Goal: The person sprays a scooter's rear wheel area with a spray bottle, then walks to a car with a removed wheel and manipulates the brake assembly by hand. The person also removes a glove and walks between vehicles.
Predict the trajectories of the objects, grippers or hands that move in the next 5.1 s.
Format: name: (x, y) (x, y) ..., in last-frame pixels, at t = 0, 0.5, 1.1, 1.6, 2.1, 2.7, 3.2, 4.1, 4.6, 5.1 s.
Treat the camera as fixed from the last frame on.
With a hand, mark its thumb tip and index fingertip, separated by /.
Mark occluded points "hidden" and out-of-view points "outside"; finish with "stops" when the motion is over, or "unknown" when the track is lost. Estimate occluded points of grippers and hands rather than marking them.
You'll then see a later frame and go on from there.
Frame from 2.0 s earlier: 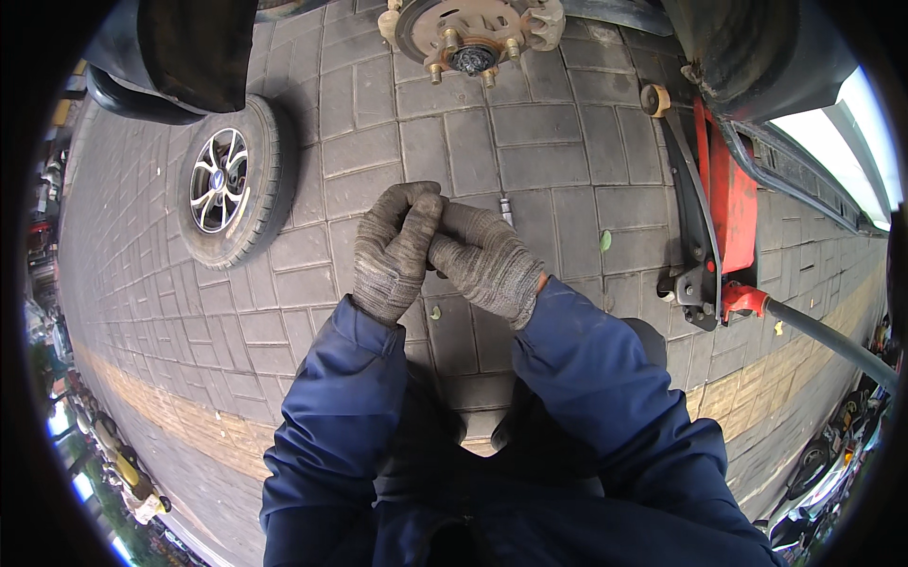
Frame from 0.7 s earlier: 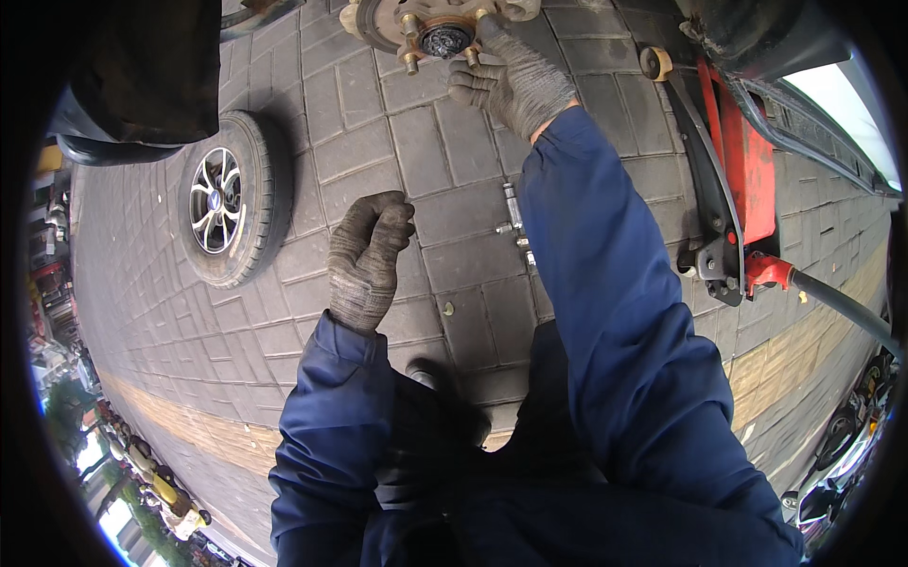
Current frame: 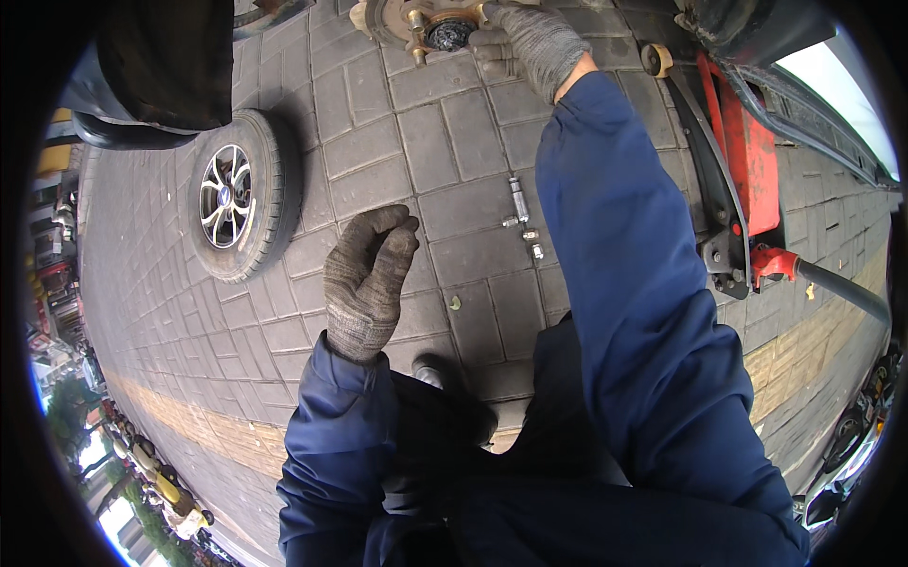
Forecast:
rusty brake disc and studded wheel hub: (443, 16) (445, 13) (446, 12) (443, 14) (446, 15) (446, 15) (446, 15) (440, 19) (448, 24) (501, 66)
left hand: (407, 236)/(405, 214) (428, 211)/(426, 197) (439, 200)/(435, 186) (447, 195)/(443, 184) (452, 189)/(446, 180) (466, 184)/(459, 172) (429, 109)/(392, 90) (405, 18)/(392, 23) (374, 12)/(411, 15) (449, 27)/(463, 35)
right hand: (479, 14)/(476, 25) (474, 46)/(472, 49) (457, 60)/(456, 63) (460, 66)/(460, 61) (458, 80)/(462, 66) (474, 71)/(473, 75) (468, 150)/(466, 159) (452, 148)/(451, 147) (526, 81)/(526, 69) (490, 10)/outside

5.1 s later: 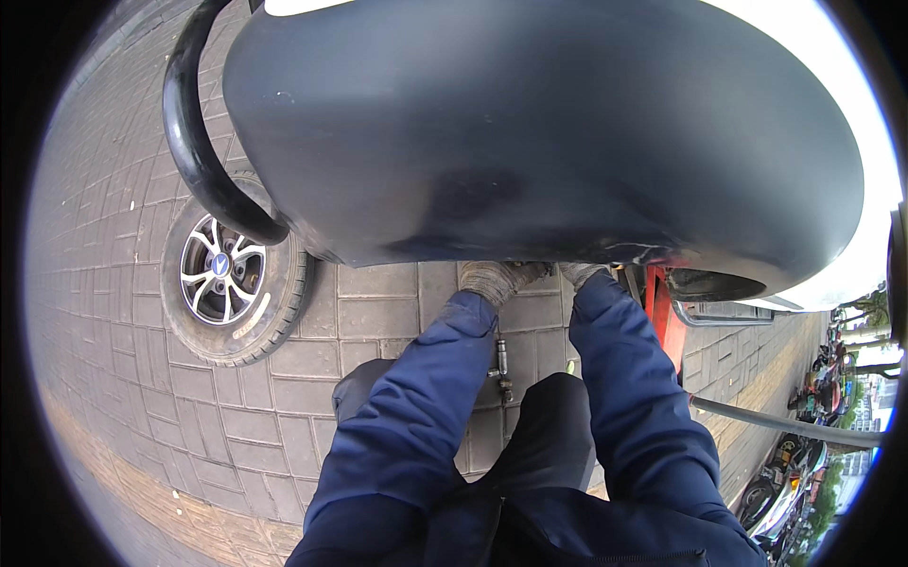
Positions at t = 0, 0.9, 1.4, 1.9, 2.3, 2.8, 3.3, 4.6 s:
rusty brake disc and studded wheel hub: (536, 268) (539, 254) (541, 246) (541, 237) (543, 236) (531, 234) (527, 233) (530, 222)
left hand: (518, 229)/(515, 229) (507, 199)/(501, 191) (524, 231)/(516, 217) (525, 228)/(518, 214) (518, 225)/(515, 212) (502, 221)/(499, 219) (517, 226)/(495, 216) (505, 211)/(490, 205)
right hand: (549, 225)/(557, 210) (575, 224)/(587, 199) (566, 215)/(572, 196) (574, 206)/(568, 200) (590, 273)/(577, 271) (528, 355)/(523, 356) (526, 405)/(521, 393) (530, 456)/(527, 436)

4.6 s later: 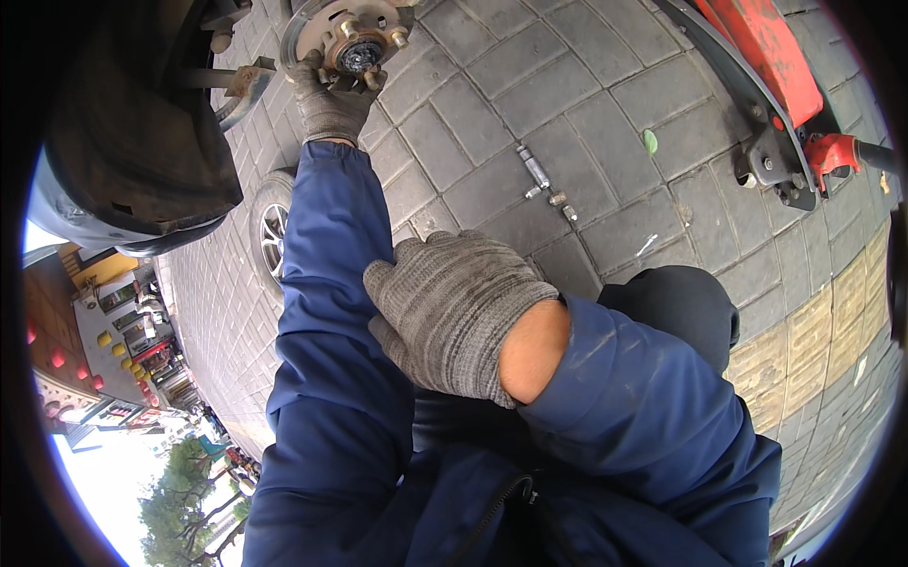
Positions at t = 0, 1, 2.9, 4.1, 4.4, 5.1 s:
left hand: (314, 56)/(325, 58) (314, 56)/(331, 51) (313, 96)/(327, 103) (298, 100)/(310, 92) (287, 106)/(301, 99) (286, 104)/(301, 96)
right hand: (387, 320)/(405, 286) (389, 303)/(407, 270) (399, 80)/(412, 55) (413, 65)/(422, 42) (386, 111)/(386, 80) (415, 79)/(417, 53)

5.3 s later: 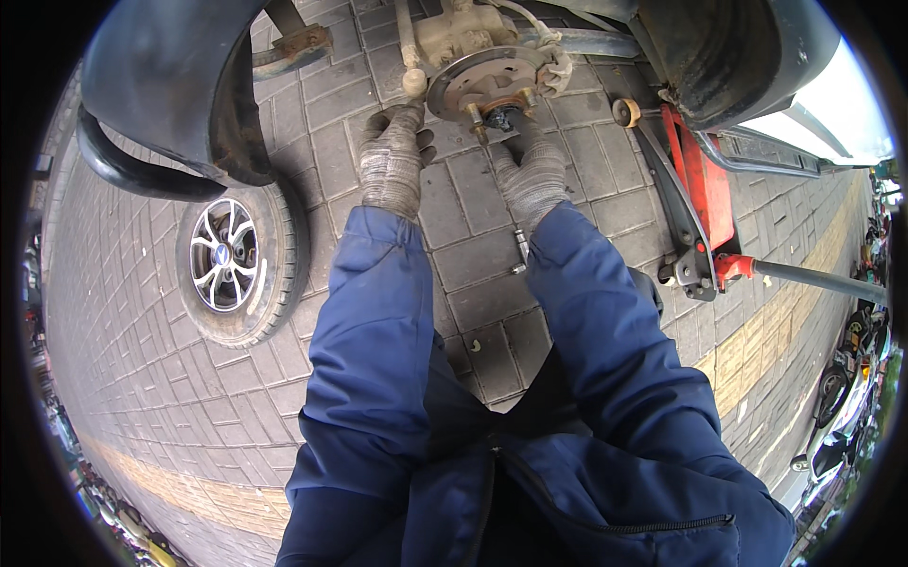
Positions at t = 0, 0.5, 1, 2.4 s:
left hand: (409, 107)/(411, 108) (409, 107)/(411, 106) (422, 106)/(420, 106) (432, 108)/(428, 105)
right hand: (493, 147)/(503, 125) (494, 164)/(506, 139) (524, 147)/(534, 127) (490, 334)/(491, 322)

